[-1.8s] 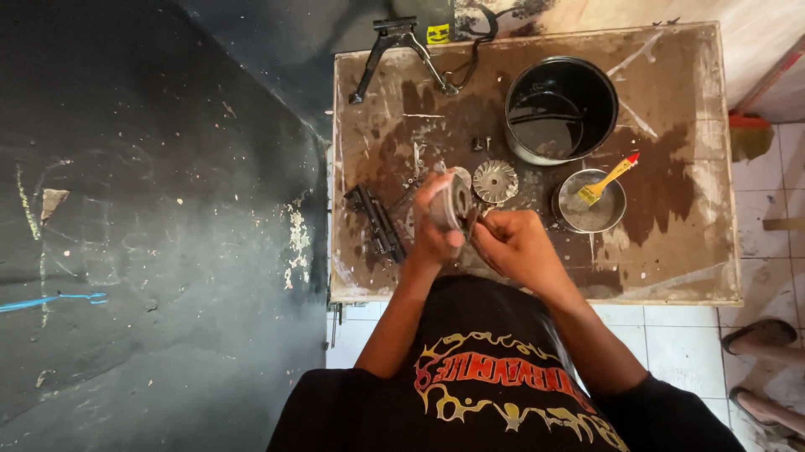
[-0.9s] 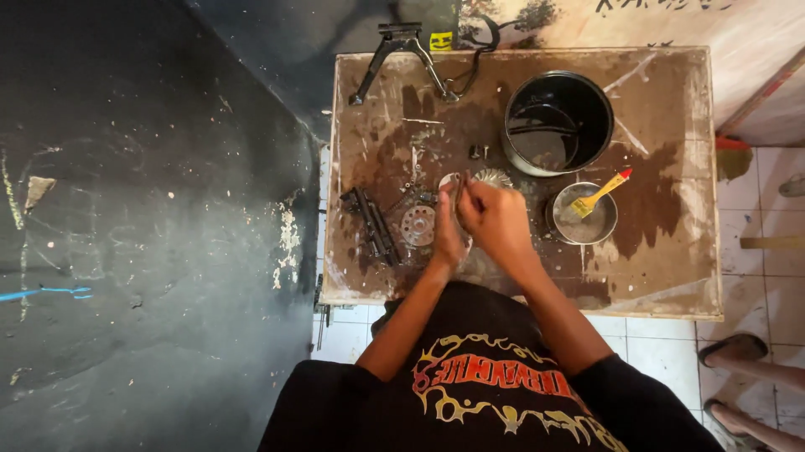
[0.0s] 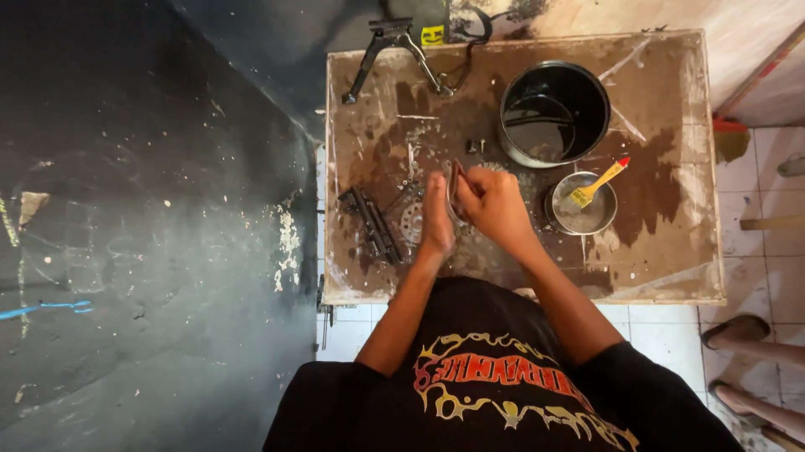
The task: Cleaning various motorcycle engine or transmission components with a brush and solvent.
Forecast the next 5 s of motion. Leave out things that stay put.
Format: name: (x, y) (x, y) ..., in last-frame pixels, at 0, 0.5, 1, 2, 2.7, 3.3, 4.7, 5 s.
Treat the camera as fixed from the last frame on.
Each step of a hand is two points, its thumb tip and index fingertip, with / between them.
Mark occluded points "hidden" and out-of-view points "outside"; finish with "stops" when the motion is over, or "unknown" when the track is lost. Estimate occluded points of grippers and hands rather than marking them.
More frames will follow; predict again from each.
round metal bearing housing: (452, 197) (454, 206) (464, 202) (443, 196) (442, 186) (442, 187) (410, 196) (408, 206)
folded dark brown sandpaper: (457, 175) (479, 194) (448, 202) (445, 210) (496, 198) (468, 192) hidden hidden
left hand: (437, 179)/(455, 187) (431, 179)/(472, 183) (438, 183)/(467, 186) (411, 176)/(458, 174) (429, 180)/(441, 158) (433, 195)/(432, 161) (408, 186)/(418, 176) (405, 192)/(414, 186)
right hand: (458, 179)/(471, 195) (483, 206)/(494, 207) (452, 210)/(461, 207) (457, 223)/(464, 220) (482, 198)/(498, 180) (483, 204)/(476, 182) (586, 203)/(583, 201) (576, 193)/(581, 190)

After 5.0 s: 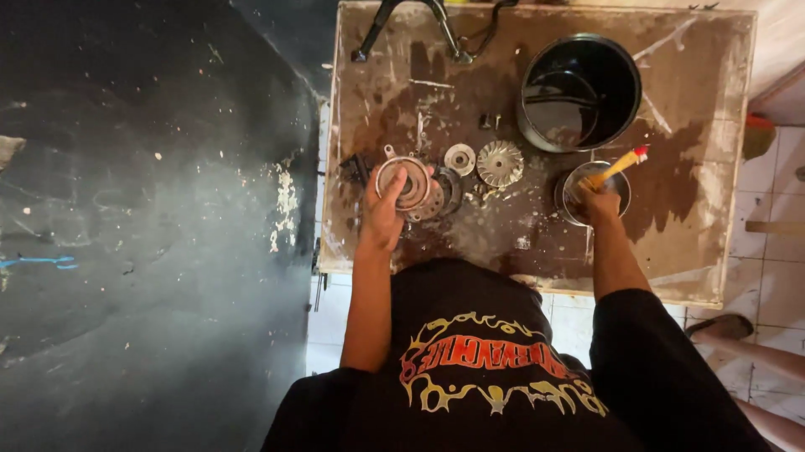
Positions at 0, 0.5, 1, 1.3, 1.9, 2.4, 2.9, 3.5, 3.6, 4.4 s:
round metal bearing housing: (402, 183) (420, 187) (430, 189) (437, 184) (474, 183) (472, 175) (466, 165) (454, 168) (457, 176) (458, 177)
yellow paintbrush with red tip: (613, 169) (589, 168) (601, 190) (621, 200) (505, 179) (482, 178) (447, 229) (460, 229) (501, 176) (487, 191)
left hand: (400, 169)/(411, 163) (419, 175)/(425, 165) (400, 174)/(421, 146) (398, 168)/(432, 143) (457, 152)/(489, 160) (455, 151)/(481, 159) (451, 148)/(475, 150) (424, 147)/(462, 156) (431, 150)/(468, 157) (448, 164)/(454, 157)
right hand: (582, 185)/(587, 182) (577, 189)/(583, 182) (591, 187)/(597, 187) (629, 197)/(627, 198) (495, 172)/(497, 155) (484, 161)/(481, 144) (461, 205)/(451, 190) (453, 208)/(450, 193) (479, 168)/(479, 156) (479, 187)/(475, 172)

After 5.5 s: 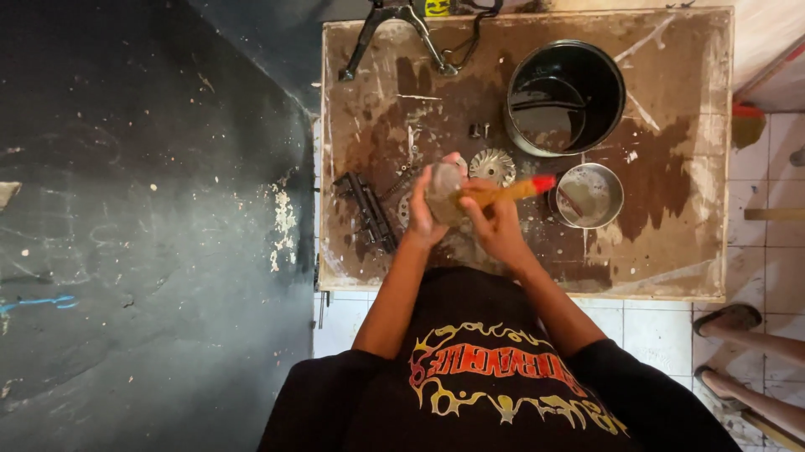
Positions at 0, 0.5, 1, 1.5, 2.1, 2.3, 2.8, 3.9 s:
round metal bearing housing: (445, 193) (444, 196) (424, 191) (429, 192) (436, 200) (434, 195) (436, 195) (426, 189)
yellow paintbrush with red tip: (498, 193) (432, 235) (437, 223) (453, 206) (462, 216) (497, 200) (467, 208) (445, 231)
left hand: (422, 168)/(456, 156) (414, 177)/(450, 168) (405, 172)/(414, 176) (402, 175)/(428, 177) (420, 173)/(431, 179) (411, 170)/(423, 179) (417, 168)/(441, 166) (403, 174)/(431, 168)
right hand: (467, 200)/(466, 191) (427, 217)/(421, 208) (425, 218)/(422, 214) (431, 216)/(426, 210) (445, 209)/(439, 195) (476, 182)/(476, 168) (456, 201)/(456, 189) (429, 222)/(430, 211)

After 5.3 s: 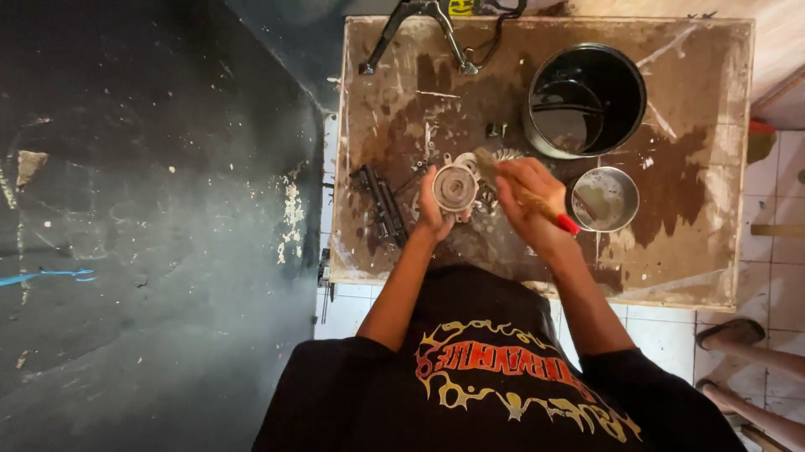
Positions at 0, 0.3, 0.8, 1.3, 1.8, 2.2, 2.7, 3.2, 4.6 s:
round metal bearing housing: (454, 188) (441, 185) (454, 190) (465, 194) (448, 201) (451, 203) (456, 209) (477, 203) (466, 184)
yellow paintbrush with red tip: (528, 196) (497, 202) (507, 200) (590, 154) (661, 171) (639, 188) stops
folded dark brown sandpaper: (585, 206) (585, 206) (585, 206) (585, 206) hidden hidden hidden hidden (544, 185)
left hand: (430, 166)/(467, 175) (416, 166)/(457, 175) (433, 168)/(466, 173) (448, 175)/(479, 180) (447, 191)/(454, 181) (437, 191)/(454, 183) (479, 225)/(448, 179) (448, 219)/(455, 164) (413, 179)/(459, 150)
right hand: (494, 183)/(492, 173) (485, 202)/(479, 186) (492, 195)/(491, 181) (528, 174)/(537, 164) (622, 177)/(636, 171) (622, 179)/(650, 151) (572, 192)/(576, 183) (607, 177)/(610, 176) (547, 201)/(555, 177)

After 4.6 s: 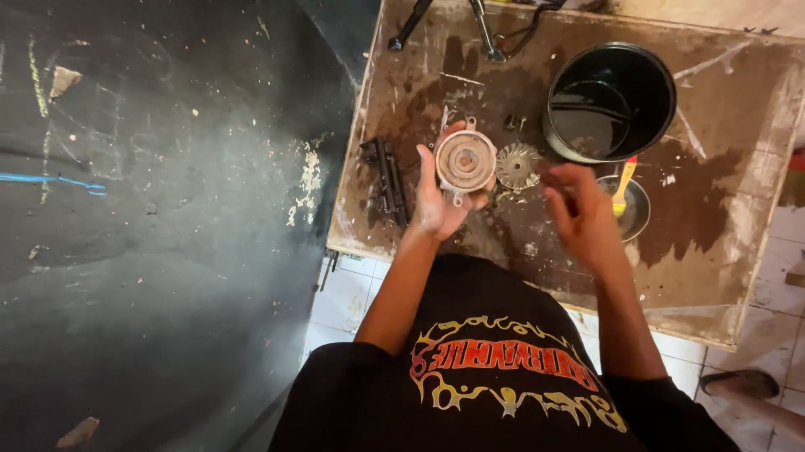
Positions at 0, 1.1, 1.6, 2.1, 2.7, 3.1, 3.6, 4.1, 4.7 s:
round metal bearing housing: (465, 161) (489, 176) (470, 175) (467, 179) (472, 180) (472, 178) (478, 183) stops
folded dark brown sandpaper: (548, 180) (469, 193) (459, 196) (468, 208) (454, 201) (504, 202) (491, 199) (478, 200) hidden
left hand: (414, 147)/(464, 126) (453, 158)/(484, 146) (438, 161)/(465, 146) (432, 161)/(460, 148) (434, 161)/(462, 143) (430, 161)/(484, 164) (444, 168)/(477, 158) (454, 171)/(479, 158) (454, 167)/(472, 154)
right hand: (546, 193)/(558, 170) (473, 208)/(468, 188) (468, 205)/(463, 195) (474, 214)/(467, 206) (465, 213)/(461, 197) (517, 213)/(507, 197) (493, 212)/(494, 195) (484, 215)/(488, 201) (471, 212)/(474, 205)

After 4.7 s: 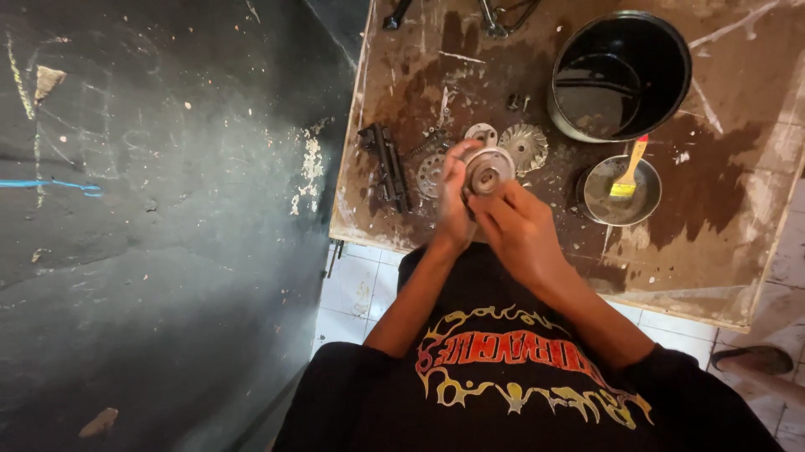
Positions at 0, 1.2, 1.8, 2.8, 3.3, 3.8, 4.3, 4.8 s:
round metal bearing housing: (488, 176) (495, 182) (500, 192) (468, 173) (482, 171) (481, 187) (491, 188) (473, 179)
folded dark brown sandpaper: hidden hidden hidden (484, 219) (558, 208) (542, 230) (480, 234) (547, 206)
left hand: (457, 160)/(475, 145) (470, 163)/(492, 153) (474, 172)/(502, 165) (424, 165)/(474, 153) (505, 184)/(471, 140) (480, 175)/(478, 157) (438, 174)/(480, 156) (484, 174)/(470, 149)
right hand: (476, 209)/(479, 202) (487, 223)/(477, 205) (495, 227)/(487, 217) (495, 234)/(488, 207) (543, 222)/(560, 201) (525, 225)/(528, 179) (468, 252)/(470, 203) (538, 217)/(552, 191)

